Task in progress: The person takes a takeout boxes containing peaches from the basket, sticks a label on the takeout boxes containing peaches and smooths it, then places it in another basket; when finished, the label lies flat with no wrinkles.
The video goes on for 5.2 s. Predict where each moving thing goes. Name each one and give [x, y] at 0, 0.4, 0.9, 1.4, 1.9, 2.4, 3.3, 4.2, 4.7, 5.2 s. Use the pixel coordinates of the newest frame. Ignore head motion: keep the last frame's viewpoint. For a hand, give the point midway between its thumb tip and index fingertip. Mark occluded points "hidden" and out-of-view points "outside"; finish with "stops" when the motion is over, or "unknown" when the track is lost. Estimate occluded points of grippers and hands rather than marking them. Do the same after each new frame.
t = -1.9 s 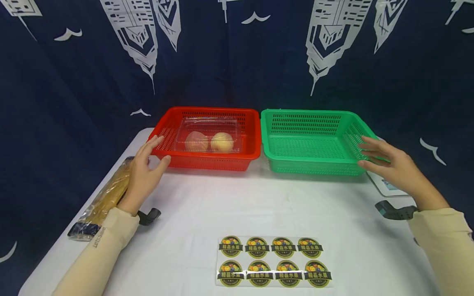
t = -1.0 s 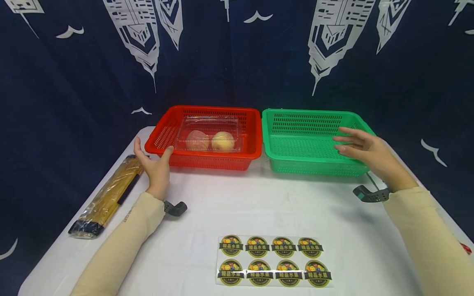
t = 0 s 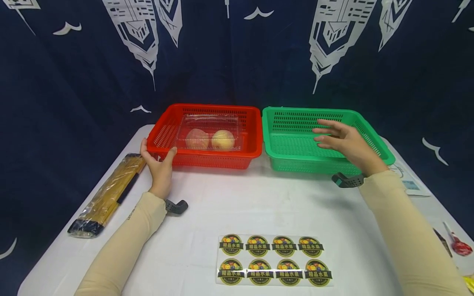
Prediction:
right hand: [322, 129] [312, 127] [299, 125] [286, 122] [273, 121] [262, 119] [245, 115] [240, 117] [237, 125] [235, 129]

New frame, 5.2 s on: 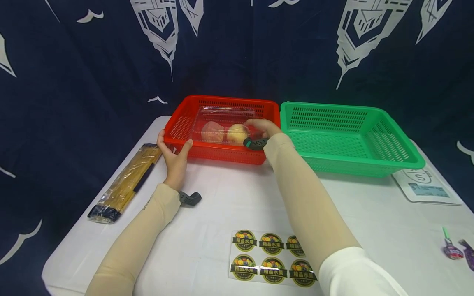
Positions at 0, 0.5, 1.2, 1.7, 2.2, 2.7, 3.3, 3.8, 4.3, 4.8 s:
clear plastic takeout box with two peaches: [225, 127] [223, 125] [220, 123] [222, 123] [221, 117] [227, 109] [240, 112] [257, 125] [272, 136] [283, 144]
right hand: [252, 123] [251, 122] [255, 111] [253, 111] [256, 107] [267, 103] [287, 104] [306, 115] [320, 127] [332, 137]

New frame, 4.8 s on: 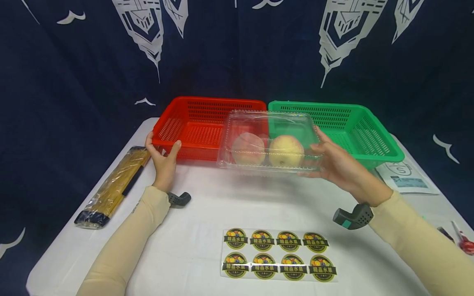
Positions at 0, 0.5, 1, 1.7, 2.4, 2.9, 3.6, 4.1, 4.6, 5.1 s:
clear plastic takeout box with two peaches: [270, 142] [279, 151] [279, 168] [280, 185] [274, 188] stops
left hand: [170, 136] [171, 136] [171, 136] [171, 135] [171, 135] [171, 136] [170, 133] [196, 131] [228, 158] [231, 203]
right hand: [317, 134] [329, 145] [332, 160] [330, 180] [319, 183] [319, 182] [322, 170] [308, 173] [288, 190] [272, 209]

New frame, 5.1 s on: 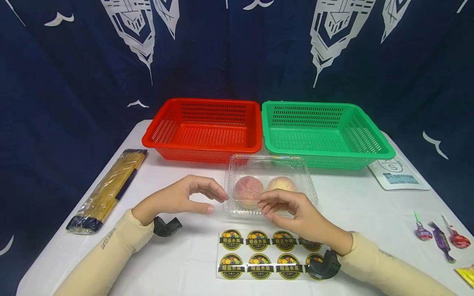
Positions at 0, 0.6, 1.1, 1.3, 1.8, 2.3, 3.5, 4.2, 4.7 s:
round black and gold fruit label: [231, 240] [231, 240] [231, 240] [231, 240] [233, 240] [236, 243] [244, 243] [250, 226] [254, 209]
left hand: [226, 204] [224, 229] [225, 229] [227, 234] [231, 238] [233, 236] [225, 213] [231, 179] [242, 173]
right hand: [267, 209] [251, 241] [249, 239] [249, 238] [245, 235] [247, 240] [257, 241] [263, 222] [269, 206]

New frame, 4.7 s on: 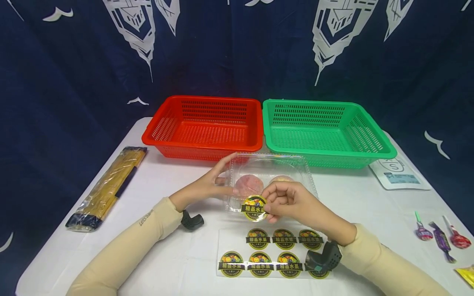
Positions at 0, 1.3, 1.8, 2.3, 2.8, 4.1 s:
round black and gold fruit label: [254, 208] [269, 173] stops
right hand: [269, 205] [281, 172] [280, 173] [279, 173] [276, 177] [331, 132]

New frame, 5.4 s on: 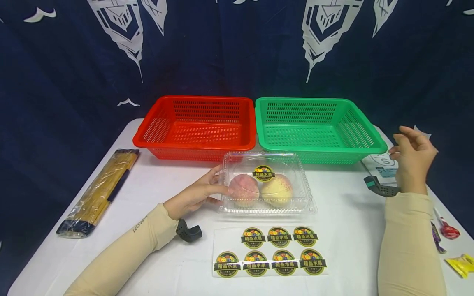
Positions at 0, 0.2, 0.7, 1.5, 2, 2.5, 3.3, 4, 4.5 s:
clear plastic takeout box with two peaches: [265, 184] [265, 184] [265, 185] [267, 187] [272, 194] [278, 194] [292, 163] [306, 133] [314, 123]
round black and gold fruit label: [263, 173] [263, 173] [264, 175] [267, 176] [273, 184] [278, 182] [289, 148] [303, 116] [312, 106]
left hand: [232, 177] [232, 178] [231, 180] [232, 180] [237, 180] [240, 178] [243, 148] [260, 118] [272, 109]
right hand: [402, 130] [396, 134] [382, 139] stops

